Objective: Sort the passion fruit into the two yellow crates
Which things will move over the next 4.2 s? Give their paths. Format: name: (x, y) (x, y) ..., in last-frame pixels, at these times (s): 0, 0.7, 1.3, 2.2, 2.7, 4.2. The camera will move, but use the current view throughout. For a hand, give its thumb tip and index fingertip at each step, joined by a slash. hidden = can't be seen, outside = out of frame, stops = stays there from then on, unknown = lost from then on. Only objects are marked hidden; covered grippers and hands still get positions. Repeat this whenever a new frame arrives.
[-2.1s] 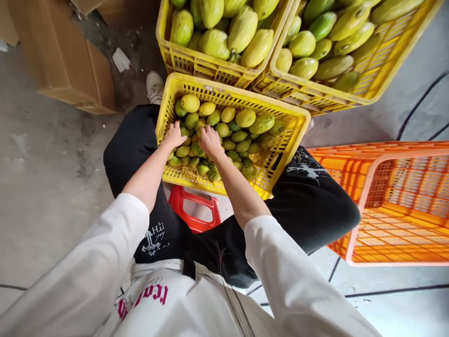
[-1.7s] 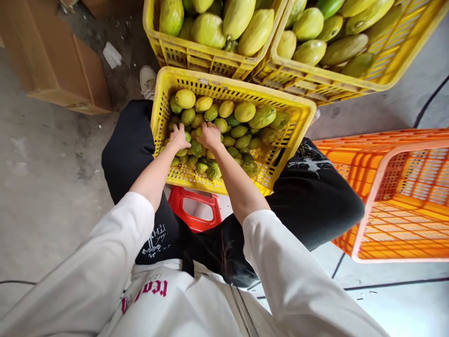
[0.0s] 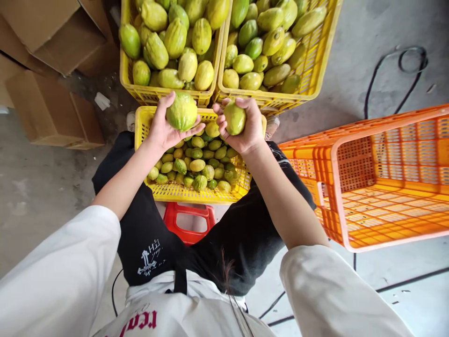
round bumpy green fruit: (182, 111) (182, 112) (177, 121) (178, 137) (180, 131) (180, 123)
oval yellow-green fruit: (234, 118) (236, 114) (234, 127) (211, 137) (226, 136) (234, 140)
left hand: (175, 84)/(193, 100) (168, 92)/(187, 103) (160, 96)/(186, 109) (166, 119)/(185, 122) (174, 107)/(188, 114) (159, 104)/(183, 107)
right hand: (233, 99)/(230, 100) (251, 84)/(226, 103) (245, 105)/(230, 115) (223, 117)/(215, 123) (219, 115)/(218, 120) (239, 114)/(231, 120)

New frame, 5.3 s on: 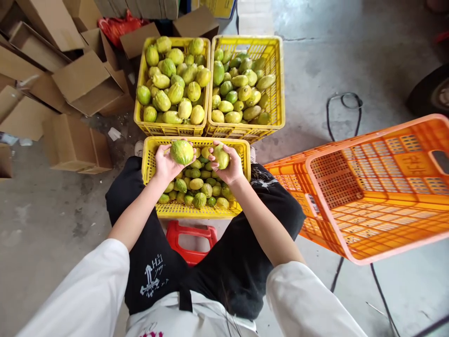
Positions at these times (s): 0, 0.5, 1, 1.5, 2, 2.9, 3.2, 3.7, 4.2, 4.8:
round bumpy green fruit: (182, 152) (180, 150) (180, 150) (179, 163) (183, 182) (180, 180) (184, 176) (181, 182) (183, 174) (178, 176)
oval yellow-green fruit: (221, 157) (213, 151) (217, 164) (211, 172) (207, 183) (203, 180) (220, 185) (211, 185) (222, 180) (204, 176)
left hand: (171, 141)/(183, 136) (169, 142)/(180, 136) (170, 139)/(183, 139) (170, 156)/(179, 155) (177, 175)/(186, 171) (174, 169)/(180, 168) (175, 169)/(183, 166) (182, 171)/(183, 171) (177, 167)/(179, 161) (167, 163)/(180, 163)
right hand: (222, 144)/(217, 143) (214, 137)/(210, 137) (213, 154)/(214, 153) (207, 157)/(204, 158) (210, 175)/(209, 174) (207, 171)/(203, 170) (218, 175)/(217, 171) (209, 175)/(209, 173) (223, 175)/(220, 167) (211, 162)/(203, 164)

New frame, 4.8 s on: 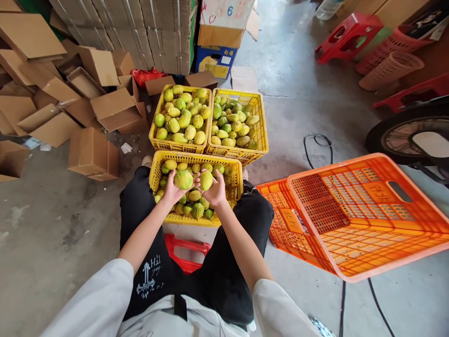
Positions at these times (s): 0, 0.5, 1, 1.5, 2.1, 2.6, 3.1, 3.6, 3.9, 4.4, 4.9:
oval yellow-green fruit: (206, 181) (217, 185) (208, 181) (215, 180) (214, 178) (210, 181) (209, 178) (219, 181) (210, 175) (210, 171) (209, 171)
right hand: (212, 169)/(205, 171) (218, 177)/(213, 175) (215, 174)/(210, 171) (216, 173)/(214, 172) (222, 174)/(217, 170) (214, 169)/(209, 170) (216, 173)/(211, 166) (229, 168)/(219, 169) (215, 172)/(210, 164) (216, 167)/(212, 165) (213, 170)/(213, 165)

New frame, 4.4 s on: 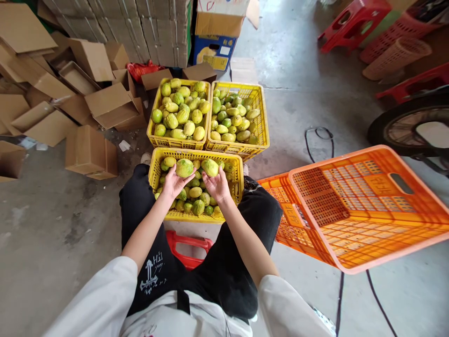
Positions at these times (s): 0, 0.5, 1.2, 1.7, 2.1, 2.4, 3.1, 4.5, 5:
oval yellow-green fruit: (210, 168) (209, 168) (208, 168) (206, 171) (206, 173) (211, 174) (213, 176) (209, 173) (204, 170)
right hand: (216, 164)/(212, 161) (213, 167)/(214, 162) (211, 165)/(211, 162) (209, 168)/(209, 163) (208, 169)/(209, 166) (215, 166)/(209, 165) (217, 163)/(208, 169) (214, 167)/(209, 164) (210, 166)/(210, 160)

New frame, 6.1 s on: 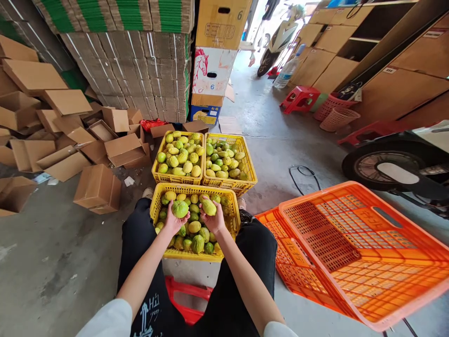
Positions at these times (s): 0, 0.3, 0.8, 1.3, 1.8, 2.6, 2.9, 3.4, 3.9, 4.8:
left hand: (172, 201)/(187, 204) (175, 200)/(183, 200) (178, 202)/(186, 200) (180, 202)/(187, 203) (178, 201)/(184, 198) (177, 202)/(185, 196) (178, 200)/(183, 196) (173, 199)/(184, 199) (181, 202)/(186, 196) (183, 202)/(187, 200)

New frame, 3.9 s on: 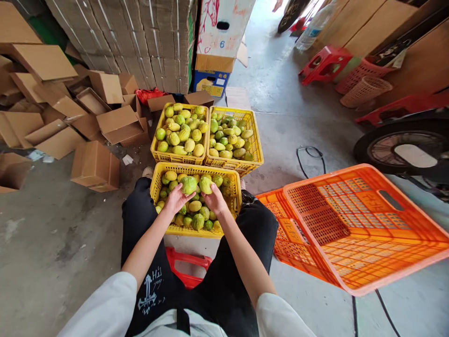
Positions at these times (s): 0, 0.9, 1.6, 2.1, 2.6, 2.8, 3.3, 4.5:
left hand: (182, 183)/(187, 177) (184, 182)/(189, 180) (189, 184)/(188, 184) (185, 181)/(190, 183) (189, 186)/(188, 183) (189, 187)/(189, 184) (186, 184)/(186, 184) (173, 183)/(180, 179)

